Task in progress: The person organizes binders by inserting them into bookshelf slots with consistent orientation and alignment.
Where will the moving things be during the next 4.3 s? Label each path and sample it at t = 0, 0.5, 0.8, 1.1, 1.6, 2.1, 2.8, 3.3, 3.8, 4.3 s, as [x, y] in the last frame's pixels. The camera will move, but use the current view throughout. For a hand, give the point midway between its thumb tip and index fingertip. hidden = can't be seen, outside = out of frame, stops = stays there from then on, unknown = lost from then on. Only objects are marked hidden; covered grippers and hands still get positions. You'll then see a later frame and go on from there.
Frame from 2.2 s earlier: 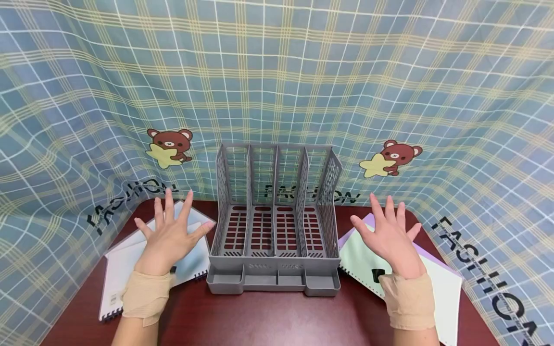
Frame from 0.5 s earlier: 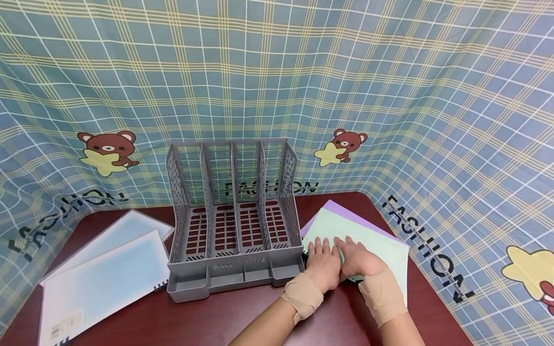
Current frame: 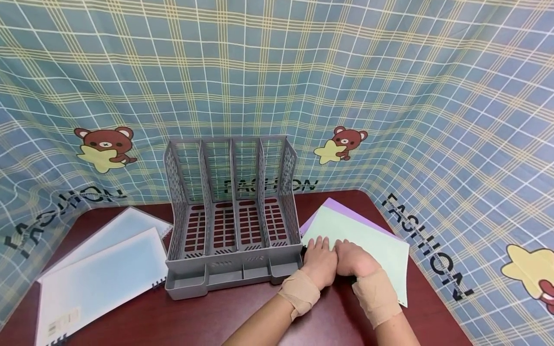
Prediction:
green binder notebook: [359, 245] [360, 243] [368, 239] [367, 231] [361, 193] [371, 154] [330, 150] [300, 177] [293, 186] [293, 188]
left hand: [336, 257] [338, 250] [346, 234] [333, 218] [230, 189] [152, 191] [173, 217] stops
right hand: [336, 261] [338, 257] [345, 248] [355, 237] [375, 203] [377, 198] [337, 197] [308, 194] [303, 202] [303, 205]

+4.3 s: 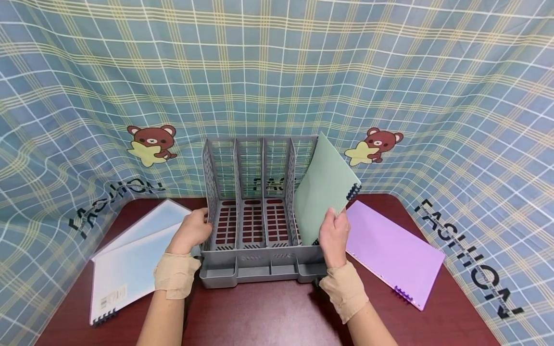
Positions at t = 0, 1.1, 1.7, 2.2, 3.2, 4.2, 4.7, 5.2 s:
purple binder notebook: [390, 252] [390, 252] [390, 252] [429, 246] [429, 247] [465, 205] outside [492, 158]
left hand: [209, 214] [292, 208] [374, 250] [375, 264] [381, 259] [363, 220] [242, 184] [199, 195]
right hand: [333, 206] [432, 215] [398, 246] [398, 276] [393, 264] [439, 228] [491, 213] [415, 192]

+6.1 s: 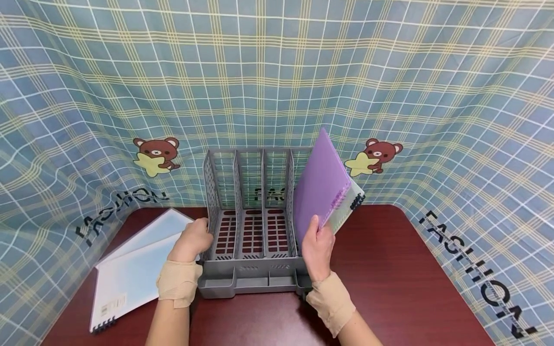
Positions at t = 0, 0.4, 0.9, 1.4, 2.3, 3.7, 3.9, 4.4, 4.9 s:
purple binder notebook: [321, 188] [317, 193] [319, 198] [319, 200] [327, 200] stops
translucent light blue binder notebook: [138, 278] [138, 278] [138, 278] [138, 278] [158, 269] [148, 267] stops
left hand: [207, 226] [207, 227] [207, 227] [207, 221] [151, 251] [141, 293] stops
right hand: [316, 223] [313, 221] [315, 234] [332, 214] [203, 252] [157, 291] stops

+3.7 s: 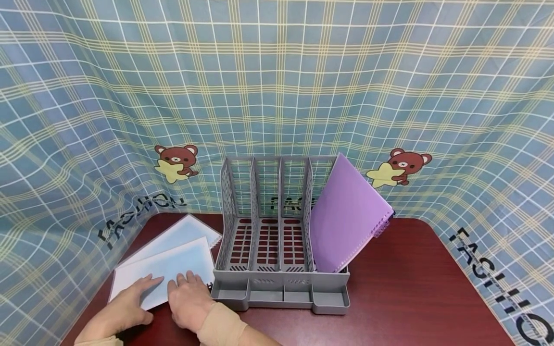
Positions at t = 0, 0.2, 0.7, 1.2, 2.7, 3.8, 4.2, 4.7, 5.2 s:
translucent light blue binder notebook: [164, 272] [164, 271] [164, 270] [165, 269] [156, 253] [173, 210] [229, 181] [297, 163] [338, 163]
left hand: [156, 299] [156, 298] [155, 299] [154, 301] [139, 263] [96, 211] [140, 210] [198, 218] [220, 227]
right hand: [172, 298] [171, 299] [173, 301] [173, 301] [165, 264] [195, 226] [241, 210] [299, 203] [335, 202]

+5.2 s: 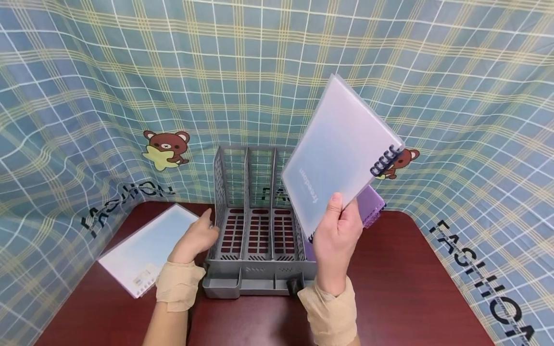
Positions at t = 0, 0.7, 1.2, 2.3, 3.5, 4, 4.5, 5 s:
translucent light blue binder notebook: [338, 156] [310, 181] [299, 193] [301, 201] [299, 205] stops
left hand: [212, 217] [216, 223] [216, 223] [217, 222] [210, 218] [186, 222] [171, 240] [157, 268]
right hand: [333, 194] [310, 204] [305, 210] [307, 219] [329, 200] [292, 211] [215, 229] [171, 251]

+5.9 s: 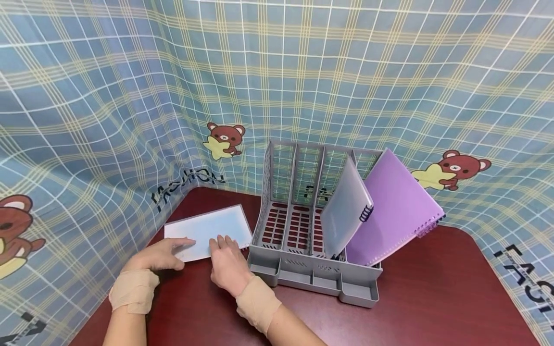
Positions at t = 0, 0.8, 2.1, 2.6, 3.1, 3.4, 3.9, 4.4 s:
left hand: [188, 256] [182, 258] [185, 263] [187, 263] [190, 258] [191, 258] [189, 248] [191, 224]
right hand: [213, 253] [219, 262] [210, 258] [210, 258] [212, 263] [214, 264] [211, 256] [214, 235]

